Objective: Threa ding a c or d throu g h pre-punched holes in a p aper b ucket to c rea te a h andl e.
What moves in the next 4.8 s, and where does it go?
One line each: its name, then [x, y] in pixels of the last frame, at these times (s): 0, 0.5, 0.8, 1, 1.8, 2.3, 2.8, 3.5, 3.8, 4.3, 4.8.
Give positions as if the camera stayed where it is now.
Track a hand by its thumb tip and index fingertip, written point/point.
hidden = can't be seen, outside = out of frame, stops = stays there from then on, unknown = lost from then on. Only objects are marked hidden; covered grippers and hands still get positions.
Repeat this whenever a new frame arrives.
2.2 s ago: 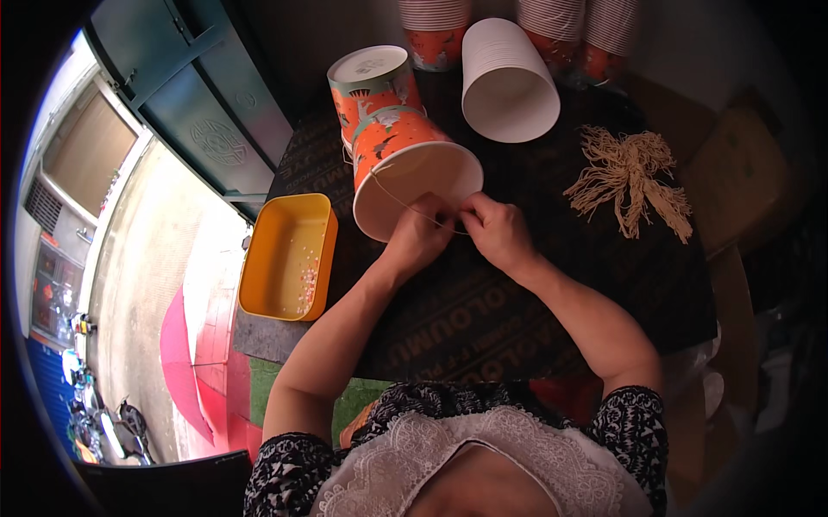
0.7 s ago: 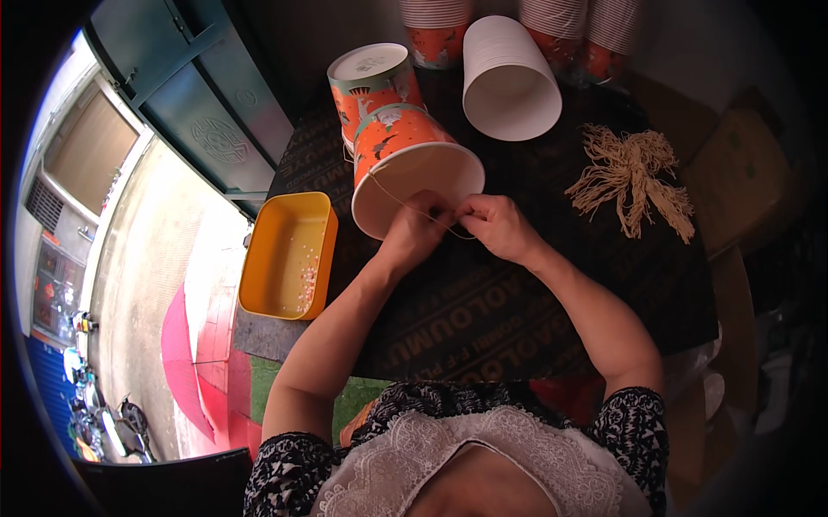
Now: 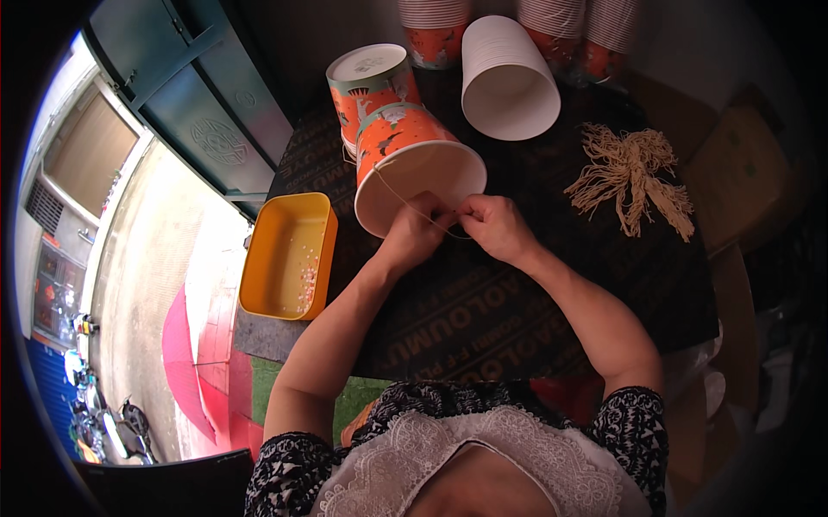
orange Halloween paper bucket: [415, 167] [414, 168] [417, 168] [423, 166] [428, 160] [450, 111] [470, 108] [448, 72] [453, 72] [470, 74] [453, 74]
tan twine cord: [422, 215] [423, 207] [426, 207] [428, 204] [437, 202] [475, 171] [497, 148] [514, 158] [519, 168] [538, 186] [488, 155]
left hand: [454, 216]/[448, 218] [450, 218]/[443, 220] [448, 221]/[440, 219] [445, 220]/[441, 218] [445, 213]/[440, 214] [350, 61]/[354, 67] [373, 36]/[383, 53] [321, 37]/[361, 54] [320, 32]/[362, 59] [327, 28]/[373, 62] [325, 42]/[359, 54]
right hand: [462, 216]/[461, 215] [473, 224]/[467, 221] [476, 228]/[467, 228] [476, 230]/[470, 234] [474, 205]/[480, 227] [507, 147]/[501, 168] [534, 107]/[541, 129] [545, 100]/[544, 109] [540, 90]/[544, 91] [549, 94]/[551, 98] [558, 93]/[561, 109]

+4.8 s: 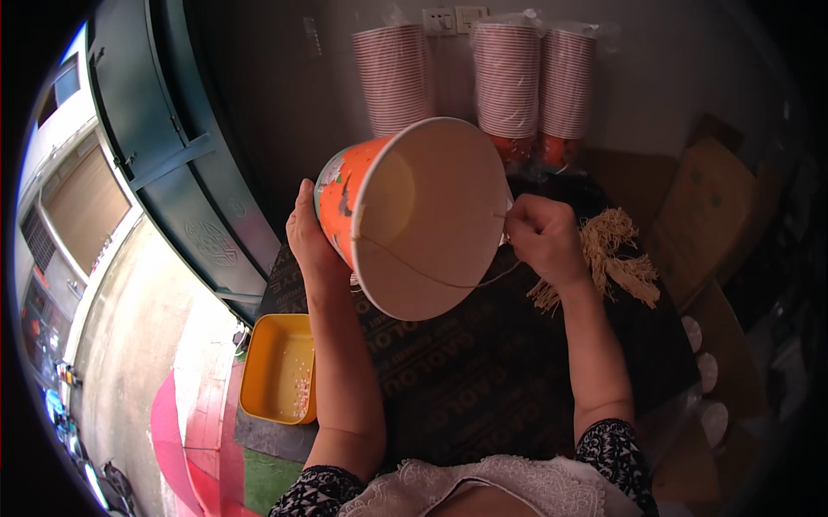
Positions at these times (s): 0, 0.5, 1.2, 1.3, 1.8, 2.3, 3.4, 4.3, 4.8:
orange Halloween paper bucket: [411, 216] [402, 205] [426, 212] [427, 211] [435, 201] [439, 173] [272, 199] [342, 197] [352, 206]
tan twine cord: [446, 284] [456, 254] [486, 291] [490, 285] [504, 265] [558, 219] [299, 254] [350, 243] [360, 268]
left hand: [303, 184]/[332, 198] [295, 186]/[326, 196] [327, 183]/[361, 209] [328, 183]/[358, 212] [357, 194]/[357, 200] [357, 111]/[360, 131] [251, 161]/[242, 163] [351, 150]/[338, 147] [365, 160]/[365, 160]
right hand: [504, 219]/[508, 232] [520, 197]/[516, 187] [480, 244]/[493, 247] [482, 240]/[500, 247] [510, 216]/[518, 225] [471, 264]/[487, 271] [528, 248]/[536, 248] [512, 247]/[523, 251] [509, 245]/[523, 248]

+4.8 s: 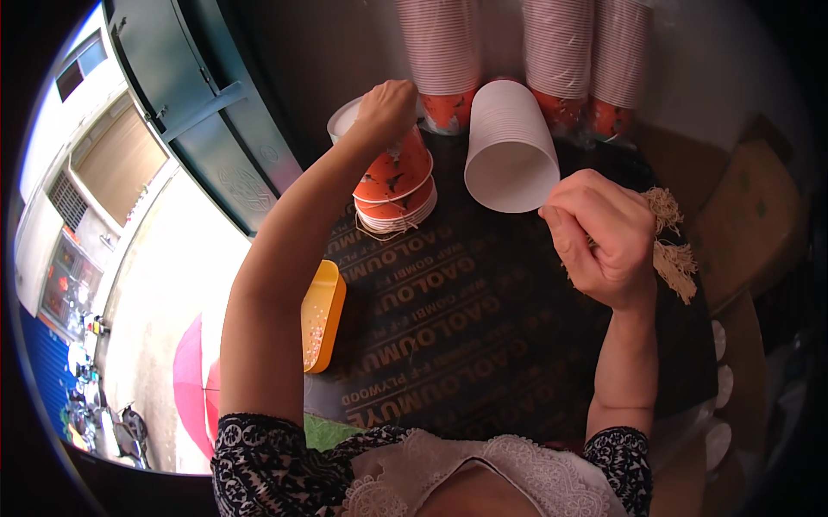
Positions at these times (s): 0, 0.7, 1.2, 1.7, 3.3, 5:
orange Halloween paper bucket: [387, 153] [389, 163] [389, 163] [389, 169] [369, 169] [368, 172]
tan twine cord: [391, 217] [389, 227] [391, 228] [383, 236] [364, 234] [360, 237]
left hand: [403, 106]/[403, 107] [411, 111]/[411, 111] [412, 112]/[413, 109] [408, 124]/[407, 122] [392, 136]/[386, 130] [388, 139]/[380, 133]
right hand: [547, 206]/[562, 212] [550, 205]/[555, 208] [543, 204]/[555, 212] [544, 205]/[551, 210] [519, 209]/[534, 216] [510, 211]/[529, 220]

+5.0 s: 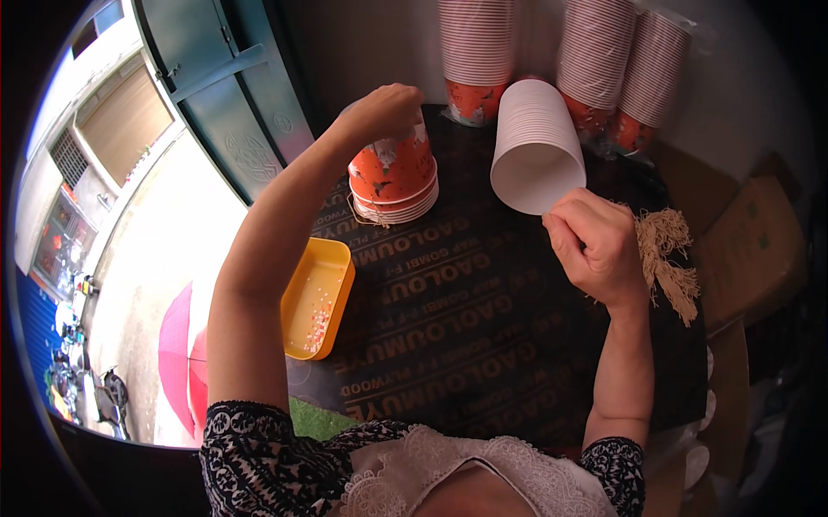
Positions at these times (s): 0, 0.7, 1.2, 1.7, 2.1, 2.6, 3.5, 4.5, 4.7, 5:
orange Halloween paper bucket: [537, 176] [537, 176] [537, 176] [537, 176] [536, 176] [537, 179] [515, 201] [490, 221] [491, 208] [503, 196]
left hand: [417, 121]/[409, 114] [418, 125]/[411, 119] [417, 127]/[411, 122] [429, 114]/[428, 105] [498, 170]/[479, 166] [493, 182]/[486, 184] [458, 205]/[466, 190] [467, 191]/[468, 188] [472, 206]/[471, 197] [489, 209]/[488, 200]
right hand: [548, 215]/[566, 227] [547, 215]/[563, 226] [540, 215]/[556, 226] [589, 169]/[594, 177] [576, 190]/[588, 185] [573, 198]/[583, 201] [578, 180]/[574, 192] [518, 217]/[514, 208] [510, 221]/[504, 206] [508, 216]/[504, 199]

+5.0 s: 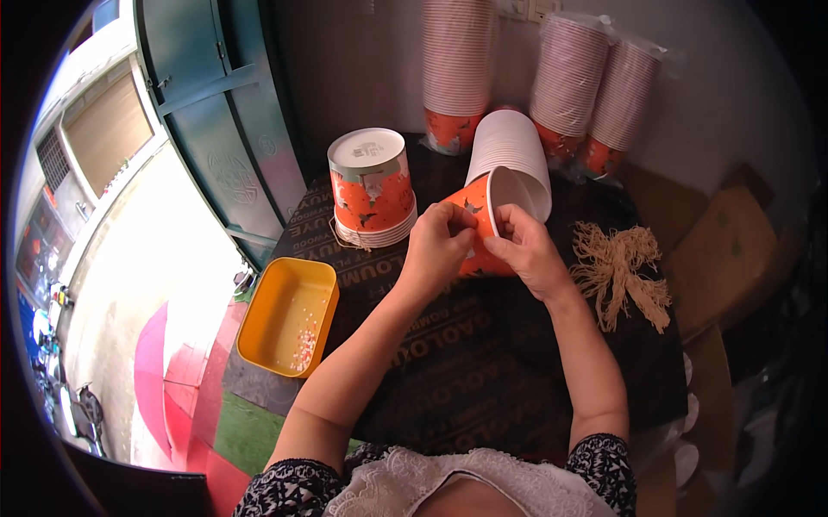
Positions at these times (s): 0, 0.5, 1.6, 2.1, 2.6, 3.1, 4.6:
orange Halloween paper bucket: [481, 220] [480, 214] [479, 209] [478, 210] [478, 212] [463, 224] [419, 295]
left hand: [467, 233]/[466, 224] [467, 228]/[466, 224] [465, 230]/[457, 229] [458, 232]/[453, 233] [459, 235]/[448, 235] [319, 258]/[316, 257] [389, 342]/[399, 319]
right hand: [486, 238]/[482, 223] [487, 240]/[484, 225] [474, 239]/[477, 234] [465, 242]/[470, 237] [464, 247]/[469, 240] [486, 234]/[483, 223] [464, 311]/[461, 294]

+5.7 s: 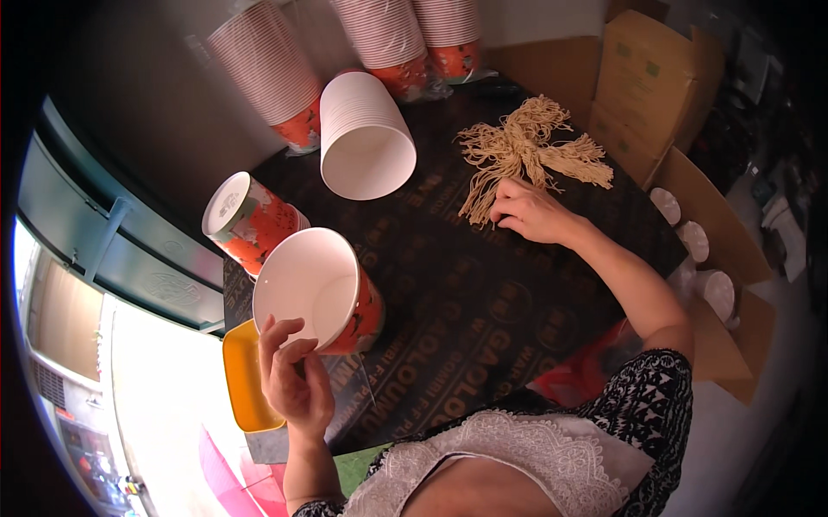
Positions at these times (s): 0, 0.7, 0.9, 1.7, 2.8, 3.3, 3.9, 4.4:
orange Halloween paper bucket: [318, 293] [315, 241] [311, 236] [288, 224] [305, 237] stops
tan twine cord: hidden [458, 262] [440, 229] [342, 203] [369, 221] stops
left hand: [310, 353]/[313, 346] [321, 277]/[315, 260] [310, 255]/[292, 225] [337, 204]/[352, 232] [341, 245]/[336, 252] unknown
right hand: [502, 223]/[499, 218] [406, 353]/[407, 346] [350, 264]/[355, 262] [345, 206]/[344, 195] [378, 215]/[386, 218] [376, 220]/[385, 221] stops

